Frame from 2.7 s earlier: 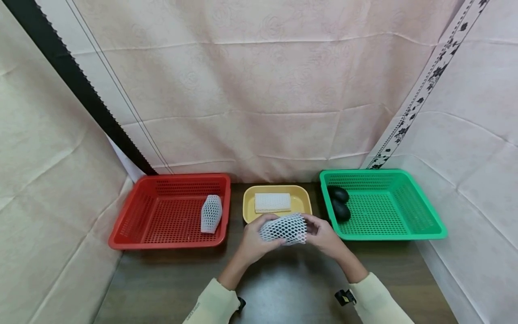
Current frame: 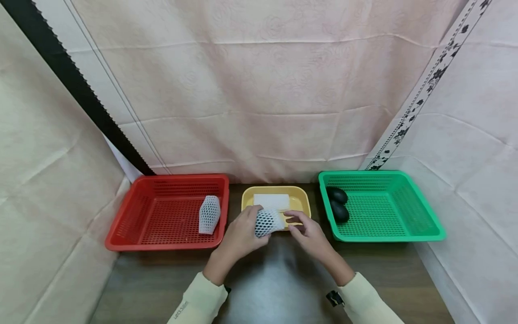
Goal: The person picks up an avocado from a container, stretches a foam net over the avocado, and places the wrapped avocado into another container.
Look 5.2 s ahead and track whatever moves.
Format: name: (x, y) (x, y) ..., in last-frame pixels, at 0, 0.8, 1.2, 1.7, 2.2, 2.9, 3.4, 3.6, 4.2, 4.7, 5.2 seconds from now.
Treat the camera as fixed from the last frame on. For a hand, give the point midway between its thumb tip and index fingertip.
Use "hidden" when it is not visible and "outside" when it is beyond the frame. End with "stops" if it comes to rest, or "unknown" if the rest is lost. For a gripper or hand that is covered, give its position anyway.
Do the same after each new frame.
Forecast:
avocado wrapped in white foam net: (267, 221) (214, 196) (196, 190) (190, 196) (190, 203) (192, 213) stops
left hand: (265, 222) (214, 197) (196, 192) (187, 195) (189, 204) (189, 210) (184, 204) (183, 202) (191, 192) (209, 195) (233, 207)
right hand: (284, 220) (251, 228) (237, 236) (221, 247) (219, 250) (220, 253) (219, 253) (220, 253) (229, 254) (255, 244) (279, 230)

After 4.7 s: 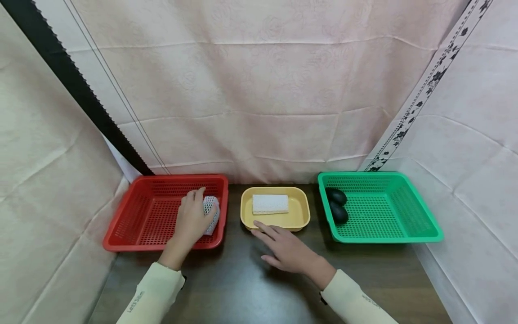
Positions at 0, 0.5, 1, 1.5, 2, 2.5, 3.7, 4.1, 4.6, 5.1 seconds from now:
left hand: (208, 196) (233, 208) (252, 221) (260, 229) (264, 231) (259, 228) stops
right hand: (254, 245) (278, 231) (302, 220) (320, 212) (333, 205) (336, 204) (331, 209) (334, 211) (340, 210) (337, 203)

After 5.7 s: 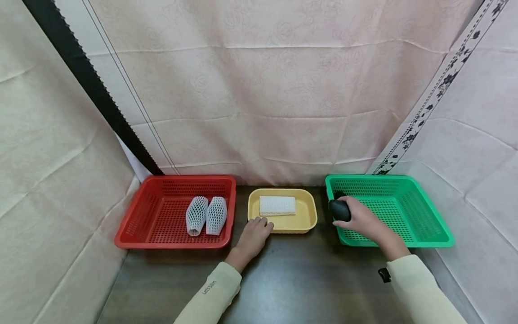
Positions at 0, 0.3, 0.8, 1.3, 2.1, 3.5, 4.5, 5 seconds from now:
dark avocado: (340, 211) (332, 216) (315, 235) (303, 250) (296, 257) (298, 253) (299, 252) (302, 253)
right hand: (334, 211) (325, 218) (309, 234) (299, 249) (293, 257) (294, 253) (295, 250) (298, 237)

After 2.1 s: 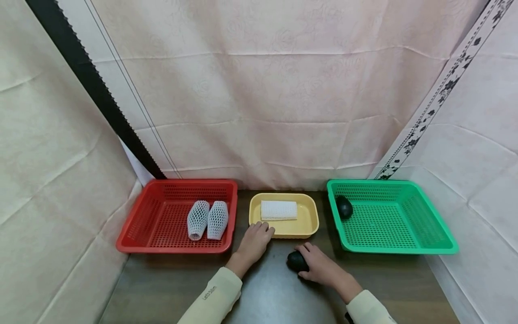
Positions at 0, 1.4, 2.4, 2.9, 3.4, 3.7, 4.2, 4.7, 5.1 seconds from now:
white foam net sleeve: (279, 210) (279, 210) (279, 210) (279, 210) (279, 210) (286, 209) (286, 208) (286, 205) (290, 209)
left hand: (269, 233) (268, 233) (268, 234) (273, 228) (275, 213) (274, 209) (274, 208) (272, 202) (275, 207)
right hand: (294, 262) (295, 257) (297, 254) (300, 242) (298, 225) (296, 222) (297, 221) (305, 215) (304, 214)

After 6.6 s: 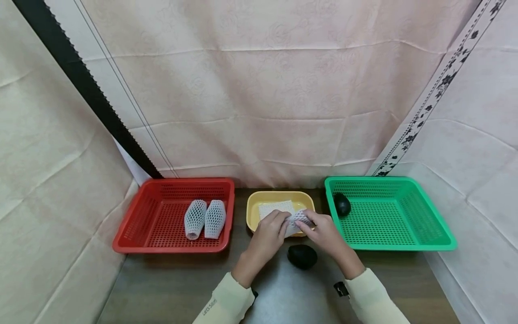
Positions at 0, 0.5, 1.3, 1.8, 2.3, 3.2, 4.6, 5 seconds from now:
white foam net sleeve: (296, 222) (287, 232) (289, 237) (290, 233) (285, 235) (289, 229) (279, 226) (278, 227)
left hand: (289, 220) (278, 214) (285, 223) (283, 223) (278, 219) (282, 227) (274, 227) (273, 227)
right hand: (295, 221) (293, 235) (293, 231) (295, 227) (295, 232) (294, 226) (301, 254) (301, 254)

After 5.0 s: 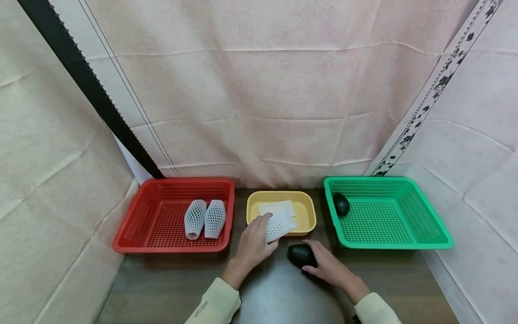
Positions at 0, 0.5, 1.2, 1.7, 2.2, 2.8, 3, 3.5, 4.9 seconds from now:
dark avocado: (302, 256) (304, 252) (311, 231) (312, 226) (306, 229) (300, 232) (297, 233) (291, 235) (291, 236)
white foam net sleeve: (278, 226) (278, 226) (277, 227) (280, 230) (283, 234) stops
left hand: (273, 226) (272, 227) (272, 228) (273, 231) (278, 233) (280, 234) stops
right hand: (300, 253) (302, 251) (310, 232) (312, 225) (305, 229) (297, 232) stops

